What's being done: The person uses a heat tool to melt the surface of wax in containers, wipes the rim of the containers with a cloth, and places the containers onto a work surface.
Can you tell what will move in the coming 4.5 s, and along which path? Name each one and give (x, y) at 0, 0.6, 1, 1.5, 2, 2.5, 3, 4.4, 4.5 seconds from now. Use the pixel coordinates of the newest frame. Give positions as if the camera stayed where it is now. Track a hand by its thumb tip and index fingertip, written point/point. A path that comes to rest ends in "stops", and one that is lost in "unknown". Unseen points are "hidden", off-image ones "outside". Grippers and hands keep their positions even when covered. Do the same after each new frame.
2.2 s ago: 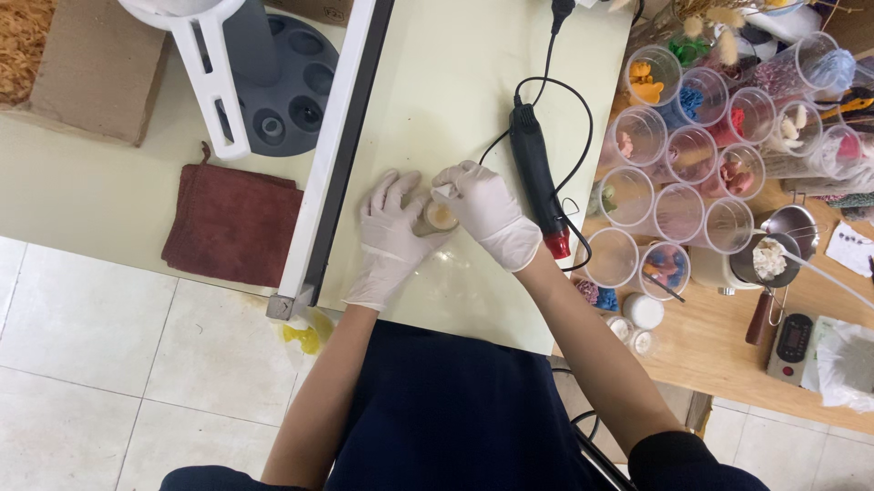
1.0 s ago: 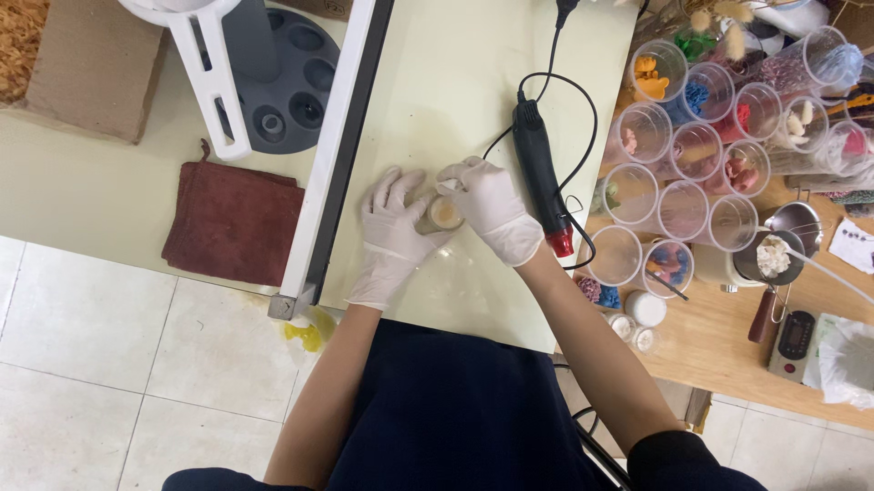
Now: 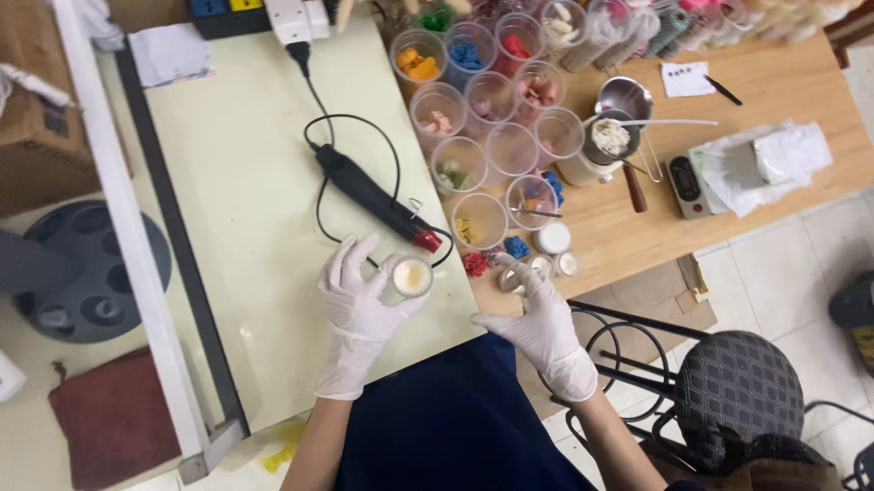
black heat gun with red nozzle: (374, 198) (374, 198) (374, 198) (374, 198) (374, 198) (374, 198) (374, 198) (356, 169) (358, 161)
small glass jar of yellowish wax: (408, 278) (504, 305) (516, 301) (485, 287) (476, 287) stops
small glass jar of white wax: (511, 280) (511, 280) (511, 280) (511, 280) (511, 280) (517, 280) (371, 303) (324, 294) (324, 293)
left hand: (419, 287)/(395, 259) (493, 315)/(490, 274) (447, 321)/(427, 264) (414, 321)/(385, 271) (405, 316)/(374, 269) (387, 316)/(356, 273) (386, 335)/(341, 285) (337, 301)/(298, 282) (337, 299)/(294, 281)
right hand: (477, 316)/(499, 267) (488, 318)/(513, 286) (514, 316)/(524, 280) (478, 303)/(483, 272) (502, 306)/(505, 253) (518, 295)/(520, 263) (378, 330)/(360, 280) (340, 109)/(339, 105) (384, 77)/(350, 113)

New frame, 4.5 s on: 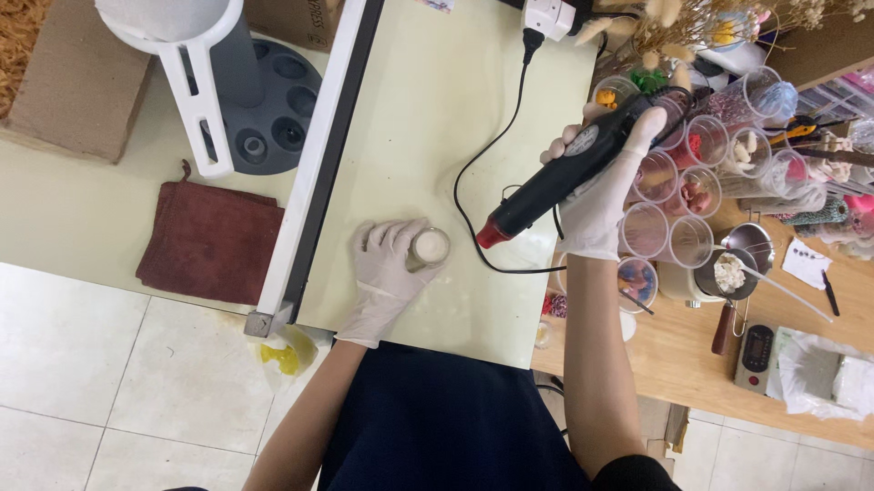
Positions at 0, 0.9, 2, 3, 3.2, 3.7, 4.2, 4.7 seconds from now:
black heat gun with red nozzle: (574, 166) (545, 191) (500, 187) (528, 196) (524, 194) (503, 194) (518, 192) (526, 194)
small glass jar of white wax: (429, 247) (431, 248) (406, 245) (418, 247) stops
left hand: (442, 260)/(425, 222) (443, 264)/(423, 217) (408, 251)/(380, 207) (427, 261)/(404, 217) (428, 262)/(405, 218) (426, 266)/(398, 210) (433, 268)/(392, 206) (432, 265)/(400, 220)
right hand: (659, 117)/(591, 123) (566, 151)/(581, 149) (524, 162)/(544, 152) (539, 164)/(560, 164) (529, 164)/(554, 159) (483, 171)/(516, 156) (504, 170)/(532, 160) (519, 167)/(548, 157)

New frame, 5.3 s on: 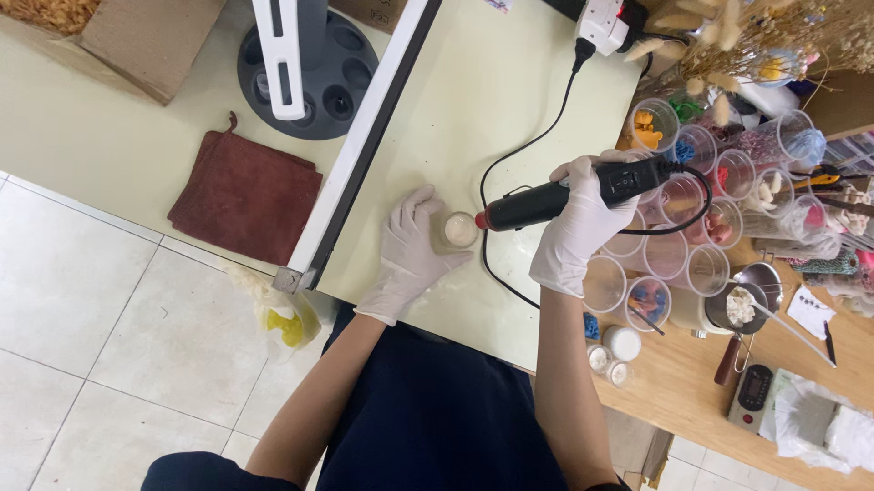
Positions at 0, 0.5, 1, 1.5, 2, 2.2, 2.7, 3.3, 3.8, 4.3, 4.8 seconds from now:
right hand: (579, 162)/(615, 153) (579, 163)/(616, 154) (582, 161)/(614, 160) (582, 164)/(616, 158) (581, 168)/(608, 166) (584, 167)/(610, 167) (583, 169)/(609, 169) (585, 169)/(608, 168) (585, 172)/(609, 170) (584, 168)/(606, 167) (582, 165)/(605, 163)

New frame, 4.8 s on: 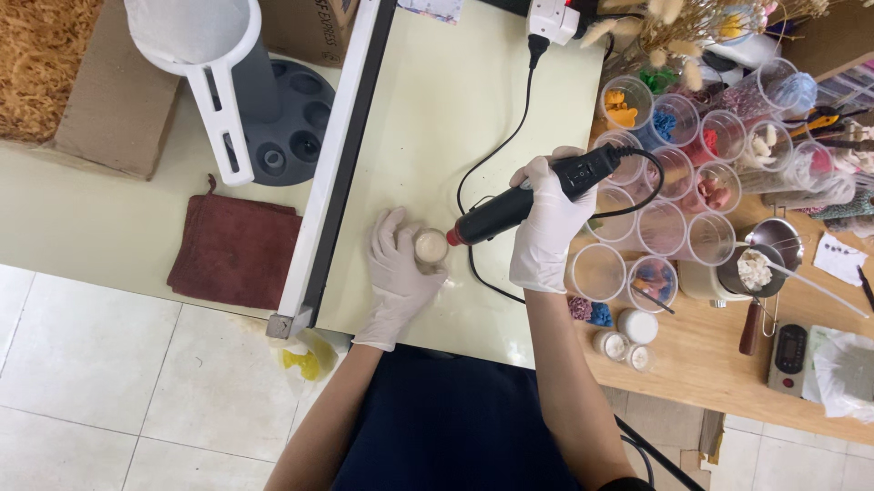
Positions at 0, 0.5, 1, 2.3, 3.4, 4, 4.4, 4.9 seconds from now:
left hand: (440, 262)/(417, 224) (449, 265)/(417, 224) (457, 263)/(417, 224) (456, 265)/(428, 230) (462, 267)/(421, 225) (452, 275)/(428, 232) (438, 273)/(417, 223) (444, 271)/(421, 227)
right hand: (536, 162)/(558, 156) (541, 156)/(560, 153) (546, 157)/(566, 153) (555, 164)/(573, 161) (559, 161)/(574, 160) stops

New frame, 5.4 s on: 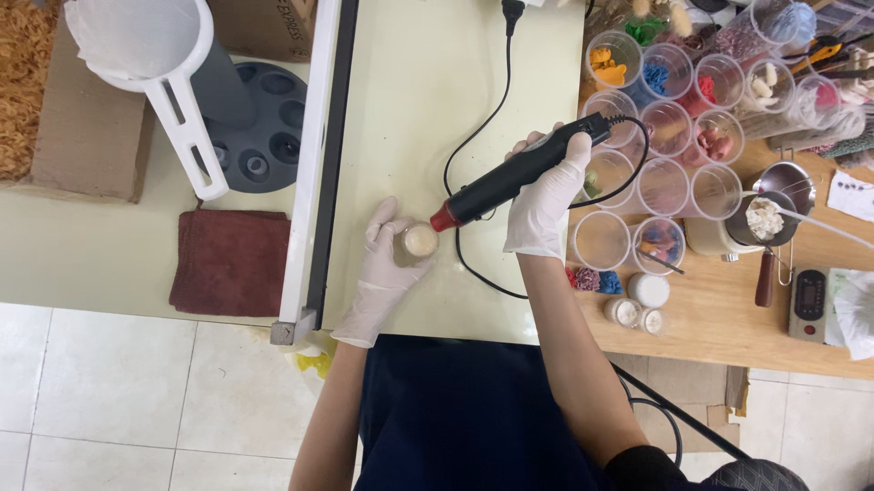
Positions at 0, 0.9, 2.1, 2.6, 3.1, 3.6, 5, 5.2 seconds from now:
black heat gun with red nozzle: (518, 172) (514, 193) (505, 171) stops
small glass jar of white wax: (418, 243) (418, 239) (421, 240) (474, 236) (643, 331) (608, 317) (594, 314) (594, 314)
left hand: (431, 259)/(412, 222) (429, 255)/(411, 223) (432, 267)/(391, 203) (441, 270)/(386, 199) (438, 262)/(391, 197) (435, 259)/(395, 199) (434, 254)/(410, 201) (449, 312)/(456, 255)
right hand: (586, 132)/(559, 129) (516, 127)/(528, 140) (418, 263)/(420, 209) (453, 270)/(461, 218) (608, 343)/(634, 315) (599, 339)/(600, 301) (621, 336)/(636, 305) (623, 333)/(643, 297)

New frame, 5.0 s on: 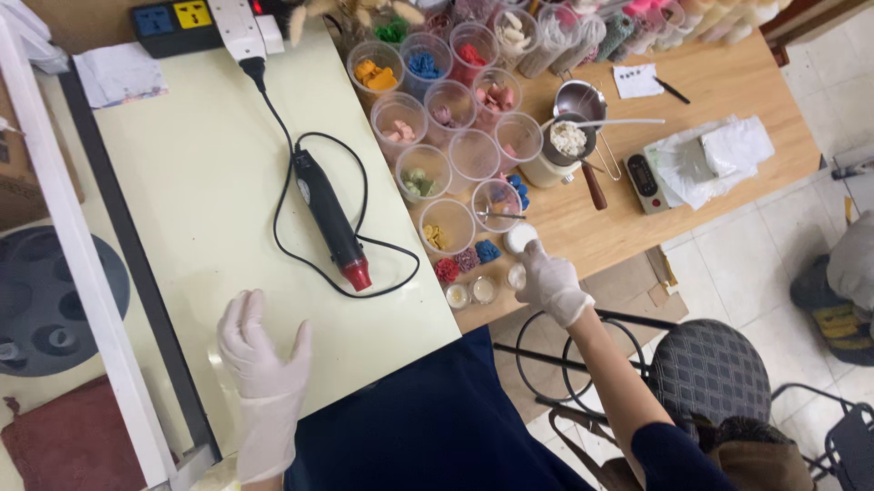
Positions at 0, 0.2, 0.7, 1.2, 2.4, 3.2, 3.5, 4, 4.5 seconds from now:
black heat gun with red nozzle: (330, 218) (330, 218) (330, 218) (330, 218) (333, 199) (331, 201) (339, 199) (351, 197) (358, 197)
small glass jar of white wax: (519, 277) (499, 287) (259, 312) (222, 314) (264, 289) (262, 286) (259, 284) (263, 286) (268, 288)
left hand: (307, 326)/(250, 295) (330, 383)/(311, 327) (365, 407)/(341, 362) (226, 378)/(160, 306) (288, 308)/(230, 275) (285, 296)/(241, 272) (283, 305)/(215, 272) (283, 305)/(219, 268) (293, 300)/(225, 265)
right hand: (523, 293)/(521, 261) (508, 299)/(509, 260) (286, 310)/(288, 288) (281, 225)/(291, 195) (364, 116)/(336, 141) (330, 158)/(330, 158) (338, 157)/(339, 156) (357, 153)/(357, 154) (369, 155)/(370, 157)

